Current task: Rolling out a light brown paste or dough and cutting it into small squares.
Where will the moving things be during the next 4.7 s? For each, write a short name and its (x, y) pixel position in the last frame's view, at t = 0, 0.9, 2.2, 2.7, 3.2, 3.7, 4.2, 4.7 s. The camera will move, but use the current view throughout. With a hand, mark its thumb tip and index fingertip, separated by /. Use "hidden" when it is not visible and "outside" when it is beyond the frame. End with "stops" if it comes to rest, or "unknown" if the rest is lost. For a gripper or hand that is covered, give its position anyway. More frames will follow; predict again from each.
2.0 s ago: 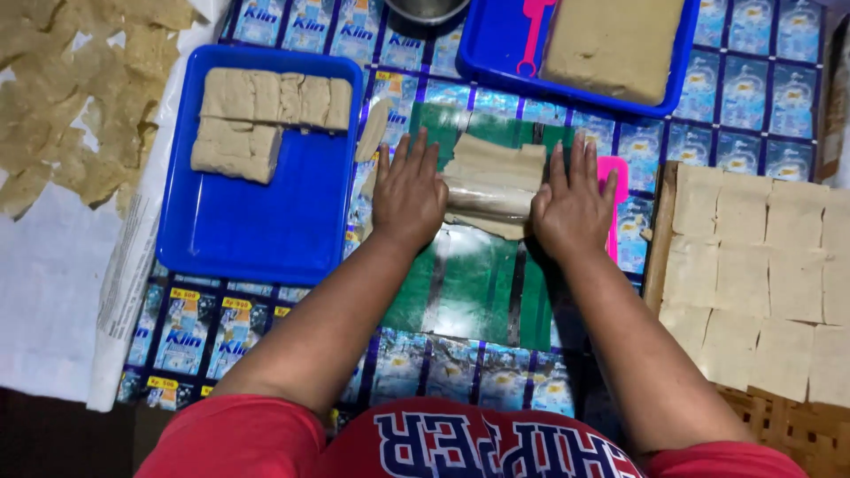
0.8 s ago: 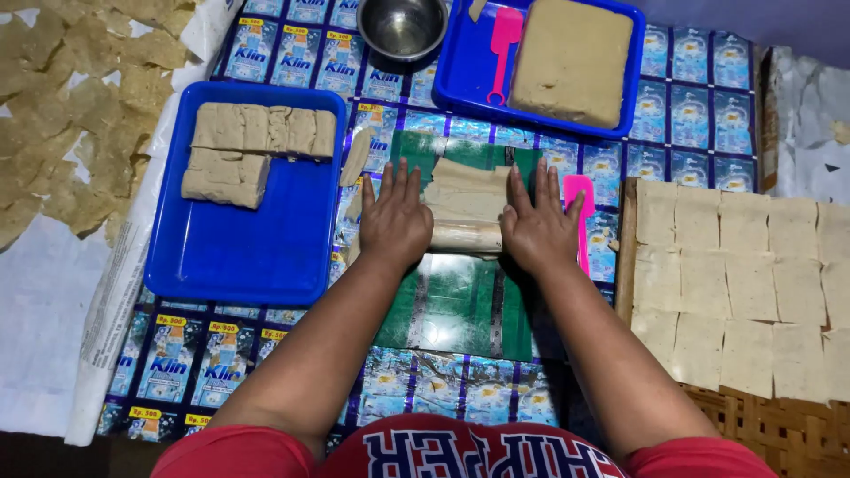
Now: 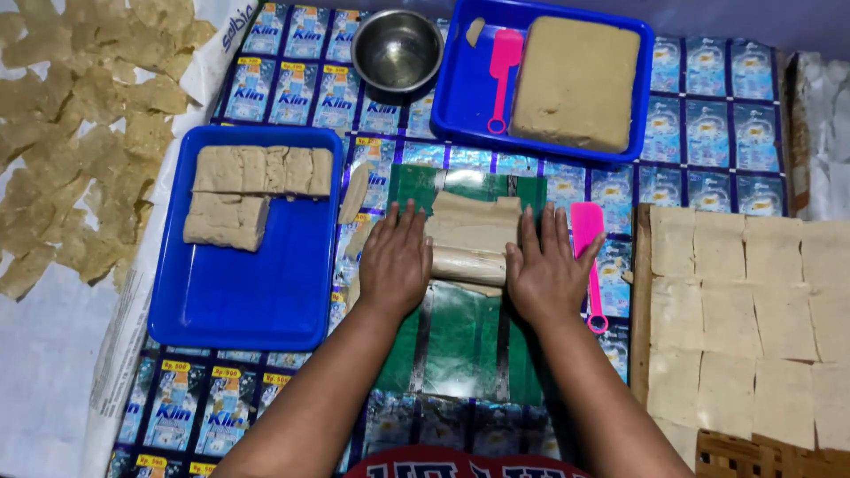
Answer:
wooden rolling pin: (469, 267) (467, 245) (471, 236) (465, 244) (465, 242) (469, 258) (477, 230) (469, 261)
left hand: (430, 239)/(422, 212) (425, 213)/(422, 181) (438, 203)/(428, 216) (432, 213)/(425, 225) (431, 213)/(423, 223) (431, 240)/(425, 241) (436, 183)/(430, 183) (446, 266)/(434, 236)
right hand: (509, 245)/(527, 211) (507, 220)/(523, 186) (507, 212)/(518, 221) (503, 222)/(512, 232) (502, 226)/(512, 229) (513, 246)/(522, 244) (520, 192)/(535, 192) (506, 260)/(517, 228)

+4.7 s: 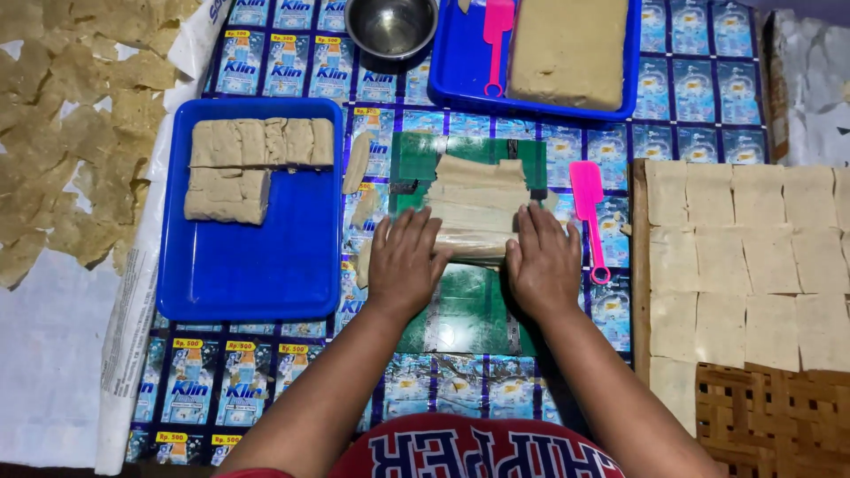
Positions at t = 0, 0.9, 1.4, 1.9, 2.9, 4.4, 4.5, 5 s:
wooden rolling pin: (474, 244) (386, 186) (370, 182) stops
pink plastic spatula: (591, 222) (603, 221) (598, 205) (563, 190) (528, 190) (532, 226) (521, 226) (459, 226)
left hand: (451, 250)/(437, 220) (396, 258)/(361, 225) (378, 247)/(358, 221) (380, 259)/(360, 232) stops
right hand: (511, 241)/(520, 208) (563, 215)/(567, 206) (554, 199)/(554, 203) (519, 191)/(517, 194) (487, 194)/(487, 184) (482, 241)/(490, 232) (470, 244)/(480, 232) (458, 240)/(464, 230)

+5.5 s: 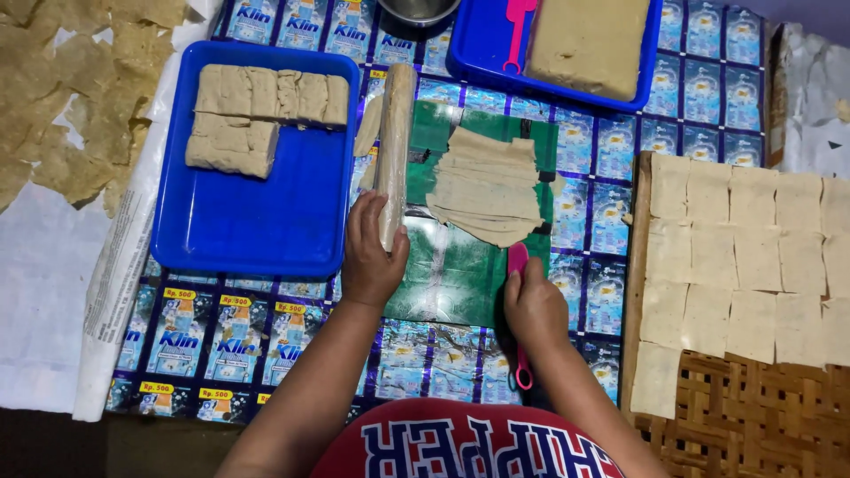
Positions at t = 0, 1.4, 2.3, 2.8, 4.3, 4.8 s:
pink plastic spatula: (519, 312) (516, 215) (575, 284) (545, 226) (444, 224) (564, 275)
narrow dough strip: hidden hidden (506, 220) (474, 262) (430, 274) (440, 279)
left hand: (401, 227)/(386, 199) (412, 225)/(394, 195) (490, 231)/(503, 208) (464, 257)/(475, 253) (424, 279)/(433, 273) (424, 282)/(433, 277)
right hand: (513, 277)/(525, 278) (517, 193)/(531, 190) (562, 261)/(577, 259) (541, 236)/(553, 234) (456, 205)/(470, 197) (566, 287)/(549, 255)

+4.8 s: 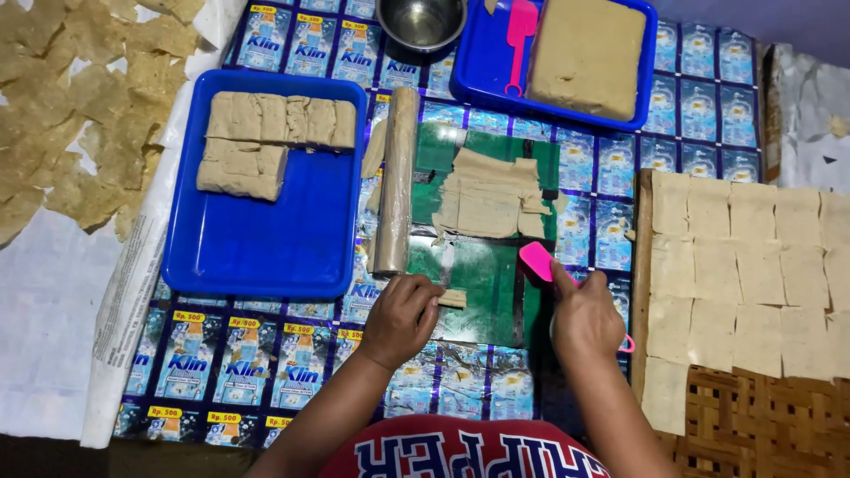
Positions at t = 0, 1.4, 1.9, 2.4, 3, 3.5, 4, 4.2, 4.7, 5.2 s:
pink plastic spatula: (571, 292) (527, 260) (510, 248) (556, 265) (612, 283) stops
thin cut dough rectangle: (487, 215) (497, 212) (459, 222) (445, 208) (508, 256) (560, 266) (675, 364) (749, 366) (723, 400) (720, 405)
left hand: (433, 299)/(441, 295) (477, 206)/(486, 198) (442, 176)/(471, 198) (423, 195)/(432, 184) (481, 253)/(482, 215) (521, 297)/(529, 250) (502, 259)/(500, 231) (511, 270)/(508, 235) (510, 290)/(516, 260) (507, 292)/(515, 260)
right hand: (572, 302)/(554, 270) (518, 247)/(509, 260) (502, 274)/(509, 241) (538, 287)/(551, 254) (535, 260)/(530, 250) (575, 263)/(575, 258) (686, 365)/(684, 364) (781, 378)/(776, 372) (718, 426)/(722, 431) (718, 429)/(721, 437)

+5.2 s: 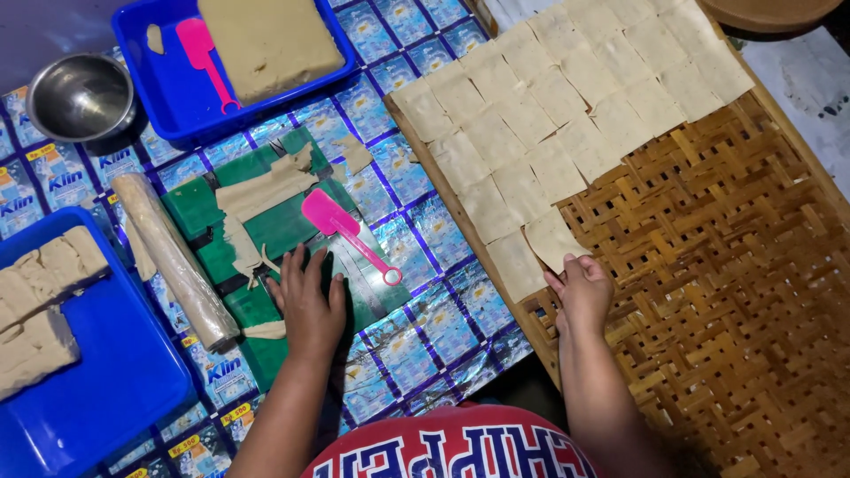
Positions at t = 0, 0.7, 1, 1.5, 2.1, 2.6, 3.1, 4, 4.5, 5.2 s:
pink plastic spatula: (351, 235) (351, 235) (351, 235) (361, 203) (276, 168) (274, 173) (258, 204) (274, 204) (356, 236) (381, 194)
thin cut dough rectangle: (555, 240) (574, 226) stops
narrow dough strip: (264, 329) (264, 329) (264, 329) (264, 329) (264, 329) (264, 329) (264, 329) (301, 250) hidden hidden
left hand: (341, 279)/(325, 250) (333, 280)/(315, 256) (335, 292)/(317, 276) (360, 303)/(322, 280) (359, 305)/(322, 280) (348, 305)/(326, 281) (335, 295)/(324, 283) (320, 265)/(285, 241) (271, 196)/(226, 167) (297, 258)/(279, 233)
right hand: (571, 257)/(578, 260) (598, 271)/(607, 276) (453, 252)/(460, 243) (410, 216)/(414, 204) (352, 183)/(361, 164) (345, 185)/(355, 178) (317, 212)/(328, 209) (307, 215)/(318, 211) (376, 245)/(384, 249) (332, 143)/(312, 124)

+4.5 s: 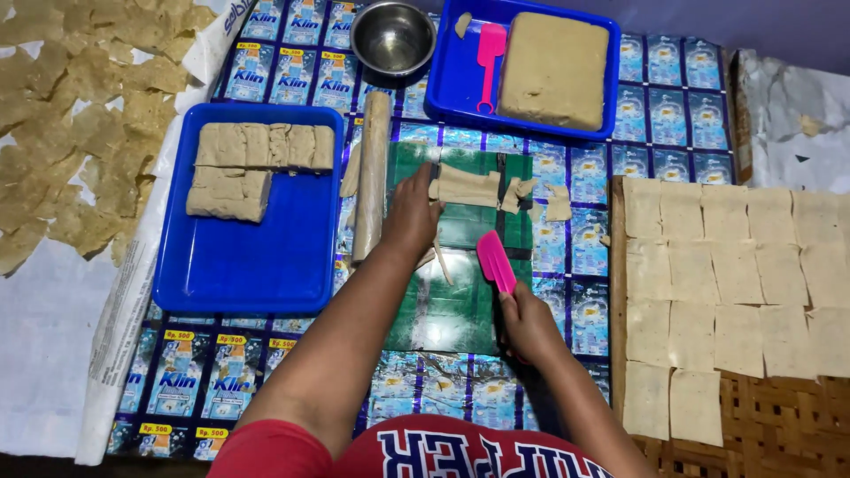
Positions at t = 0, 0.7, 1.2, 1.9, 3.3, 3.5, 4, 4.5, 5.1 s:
wooden rolling pin: (372, 178) (372, 178) (372, 178) (372, 178) (372, 178) (372, 178) (372, 178) (372, 178) (409, 176)
pink plastic spatula: (506, 285) (536, 262) (553, 249) stops
left hand: (442, 205)/(428, 165) (428, 264)/(430, 237) (435, 198)/(444, 177) (456, 190)/(456, 185) (433, 192)/(439, 184) (430, 192)/(428, 186) (441, 189)/(450, 186) (403, 196)/(408, 174) (375, 233)/(375, 181)
right hand: (501, 298)/(502, 305) (513, 194)/(507, 170) (496, 190)/(501, 170) (476, 196)/(475, 194) (535, 232)/(530, 210) (534, 215)/(536, 209) (482, 198)/(485, 198) (495, 201)/(499, 197) (544, 149)/(545, 140)

